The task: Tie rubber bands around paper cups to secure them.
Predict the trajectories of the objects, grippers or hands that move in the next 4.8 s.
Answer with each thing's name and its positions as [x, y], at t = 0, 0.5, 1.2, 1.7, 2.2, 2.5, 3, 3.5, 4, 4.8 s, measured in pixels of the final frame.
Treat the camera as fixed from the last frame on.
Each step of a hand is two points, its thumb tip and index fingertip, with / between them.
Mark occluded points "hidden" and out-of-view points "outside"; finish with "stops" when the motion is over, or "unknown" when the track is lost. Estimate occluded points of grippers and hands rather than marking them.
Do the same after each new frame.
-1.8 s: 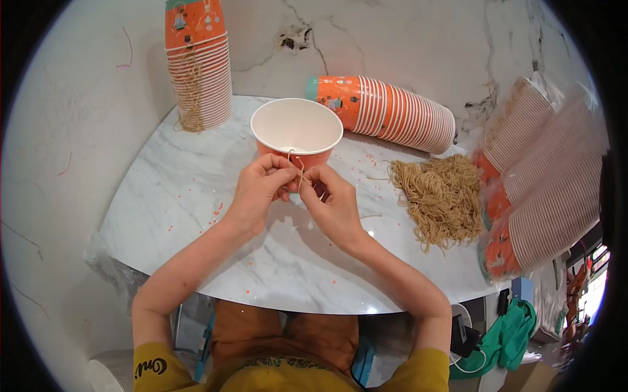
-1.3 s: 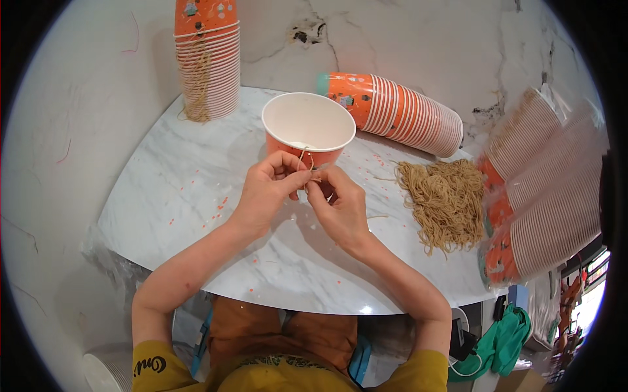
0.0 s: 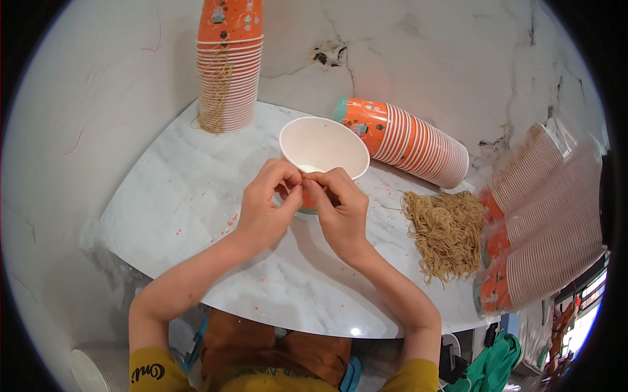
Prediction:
piece of tan twine: [302, 177] [304, 187] [314, 199] [318, 200] [317, 203] [318, 206] [320, 209] [319, 216] stops
left hand: [297, 187]/[297, 182] [296, 195]/[297, 186] [304, 206]/[312, 198] [305, 208]/[302, 204] [308, 208]/[308, 212] [310, 213]/[310, 213] [308, 215]/[313, 212] [310, 213]/[313, 210] [309, 212]/[313, 209] [307, 222]/[310, 213]
right hand: [309, 183]/[311, 178] [310, 189]/[312, 187] [319, 203]/[327, 203] [327, 209]/[328, 198] [325, 218]/[327, 210] [324, 220]/[327, 213] [326, 217]/[325, 212] [324, 218]/[317, 219] [322, 222]/[316, 223] [320, 225]/[317, 227]

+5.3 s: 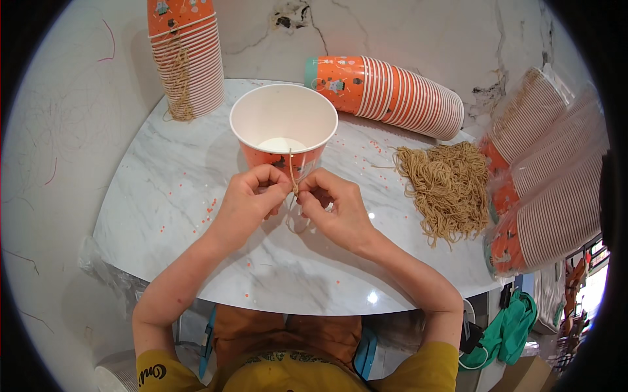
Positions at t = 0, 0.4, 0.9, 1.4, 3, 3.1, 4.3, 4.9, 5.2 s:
right hand: [302, 197]/[305, 194] [305, 192]/[305, 192] [303, 198]/[306, 197] [312, 199]/[315, 187] [302, 195]/[303, 190] [303, 195]/[304, 190] [304, 198]/[305, 196] [301, 199]/[303, 188] [297, 198]/[300, 191]

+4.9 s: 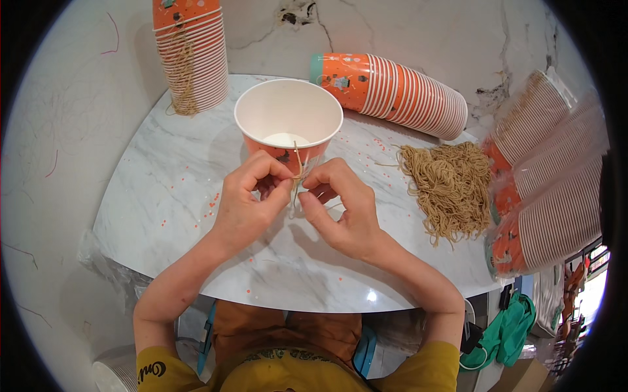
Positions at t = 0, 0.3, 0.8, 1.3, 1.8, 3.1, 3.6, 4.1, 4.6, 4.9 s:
piece of tan twine: [297, 179] [303, 180] [304, 184] [303, 183] [301, 185] [302, 186] [301, 183] [301, 185] [306, 185] [304, 191]
left hand: [288, 185]/[284, 182] [292, 186]/[292, 182] [289, 189]/[290, 185] [292, 186]/[292, 186] [292, 188]/[290, 185] [287, 185]/[287, 182] [289, 186]/[288, 183] [289, 186]/[289, 183] [283, 177]/[297, 165] [287, 183]/[304, 170]
right hand: [307, 194]/[309, 184] [303, 193]/[306, 187] [319, 193]/[312, 193] [311, 184]/[310, 184] [313, 192]/[311, 183] [312, 199]/[313, 193] [308, 191]/[312, 186] [321, 184]/[322, 183] [310, 182]/[299, 198] [309, 181]/[297, 204]

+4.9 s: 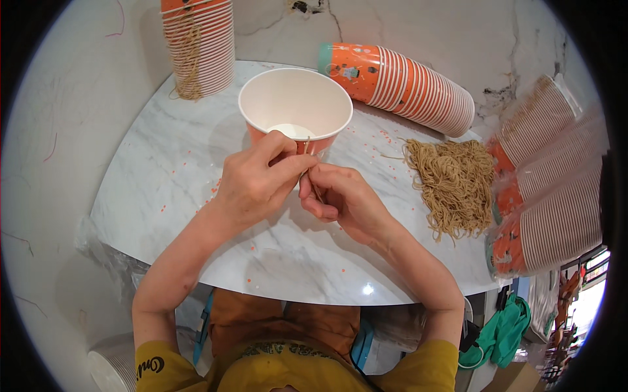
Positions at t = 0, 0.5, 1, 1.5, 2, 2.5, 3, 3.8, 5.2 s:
piece of tan twine: [310, 178] [306, 171] [301, 169] [304, 167] [310, 176] [309, 172] [307, 170] [305, 169] [277, 195]
left hand: [292, 170]/[310, 157] [291, 163]/[299, 154] [283, 157]/[290, 150] [280, 160]/[295, 147] [298, 177]/[310, 165] [290, 170]/[302, 161] [291, 170]/[303, 160] [286, 160]/[289, 148] [283, 136]/[279, 141]
right hand: [315, 169]/[302, 191] [314, 164]/[305, 187] [301, 187]/[297, 184] [313, 183]/[303, 174] [315, 184]/[307, 176] [318, 181]/[309, 170] [317, 178]/[313, 175] [310, 182]/[313, 173] [290, 237]/[285, 224]

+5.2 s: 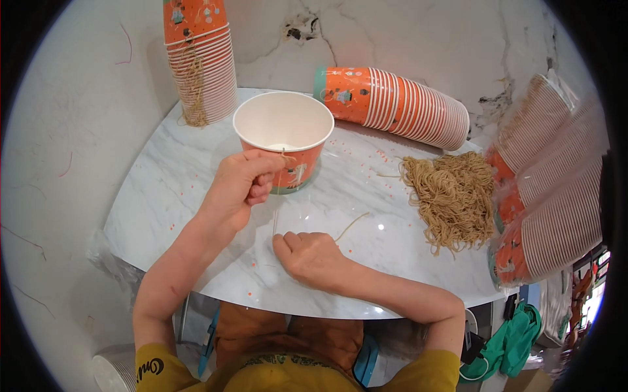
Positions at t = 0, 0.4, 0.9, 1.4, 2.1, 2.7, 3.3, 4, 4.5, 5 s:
orange paper cup with white interior: [284, 140] [292, 137] [294, 132] [301, 150] [294, 144] [298, 133] [288, 134] stops
piece of tan twine: [276, 216] [275, 198] [277, 199] [305, 149] [347, 127] [337, 135] [323, 137] [335, 130] [335, 134] [335, 137]
left hand: [278, 162]/[275, 166] [276, 173]/[284, 176] [304, 169]/[308, 146] [258, 145]/[262, 132] [284, 175]/[288, 168] [258, 147]/[268, 127] [312, 200]/[318, 178] [296, 181]/[293, 180] [299, 192]/[297, 191] [296, 189]/[295, 185]
right hand: [290, 255]/[284, 243] [280, 257]/[277, 250] [304, 208]/[304, 204] [344, 154]/[342, 148] [349, 154]/[346, 138] [340, 162]/[333, 147] [344, 165]/[327, 156] [343, 165]/[338, 153] [312, 193]/[308, 174] [310, 189]/[313, 185]

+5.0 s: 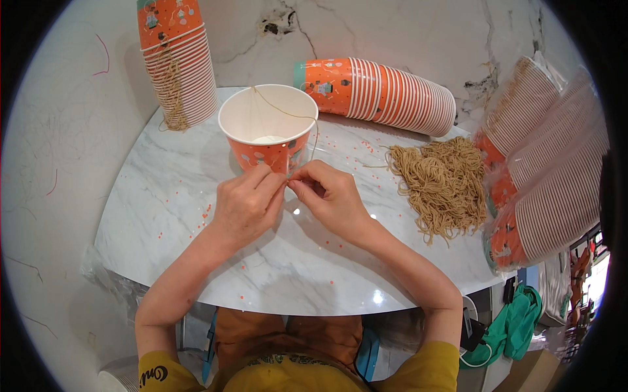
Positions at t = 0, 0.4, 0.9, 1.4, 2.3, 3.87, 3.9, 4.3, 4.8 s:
orange paper cup with white interior: [268, 131] [269, 132] [270, 133] [267, 136] [262, 147] [288, 115] [289, 115] [287, 115] [287, 120]
piece of tan twine: [316, 130] [315, 130] [320, 122] [320, 124] [317, 126] [299, 111] [299, 109] [297, 111] [302, 119]
left hand: [279, 186]/[278, 182] [256, 157]/[260, 136] [288, 157]/[290, 151] [292, 162]/[292, 155] [291, 153]/[287, 155] [273, 155]/[272, 155] [273, 151]/[272, 152] [281, 134]/[283, 144] [270, 145]/[272, 150]
right hand: [294, 186]/[297, 181] [301, 168]/[302, 172] [310, 160]/[311, 164] [306, 159]/[307, 161] [300, 158]/[306, 157] [280, 152]/[285, 151] [282, 152]/[287, 151] [285, 157]/[288, 154] [295, 156]/[298, 151]

